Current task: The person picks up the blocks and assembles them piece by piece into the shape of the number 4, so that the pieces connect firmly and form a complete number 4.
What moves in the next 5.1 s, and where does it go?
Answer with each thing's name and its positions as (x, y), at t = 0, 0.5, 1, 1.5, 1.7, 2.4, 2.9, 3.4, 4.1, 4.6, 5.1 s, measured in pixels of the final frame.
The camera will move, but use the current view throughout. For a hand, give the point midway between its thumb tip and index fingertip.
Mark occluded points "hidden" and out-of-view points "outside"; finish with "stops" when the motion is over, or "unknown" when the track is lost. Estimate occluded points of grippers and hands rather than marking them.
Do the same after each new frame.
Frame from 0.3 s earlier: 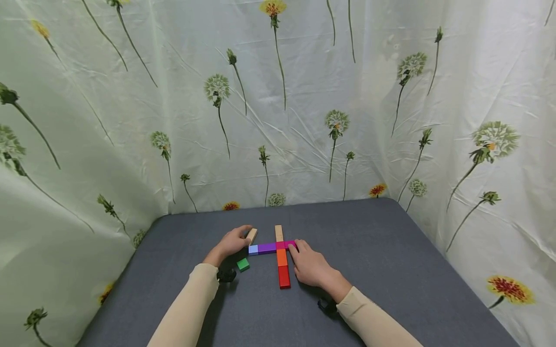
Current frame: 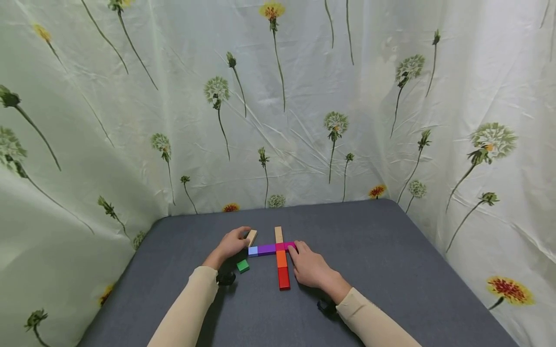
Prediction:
left hand: (247, 236) (245, 233) (245, 232) (243, 241) (241, 248) (244, 264) stops

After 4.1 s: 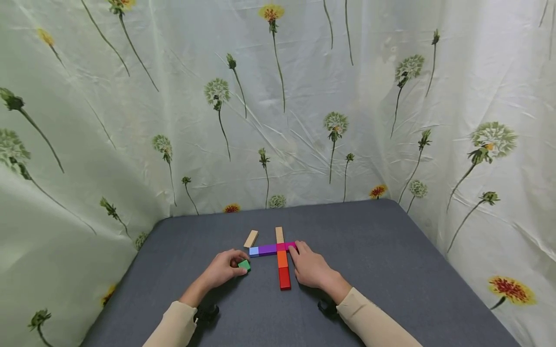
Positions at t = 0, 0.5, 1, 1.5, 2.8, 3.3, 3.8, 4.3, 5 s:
small green block: (244, 265) (244, 266) (244, 264) (244, 259) (248, 237) (250, 227) (254, 226) stops
left hand: (245, 267) (244, 266) (242, 264) (242, 259) (244, 236) (246, 228) (249, 224) stops

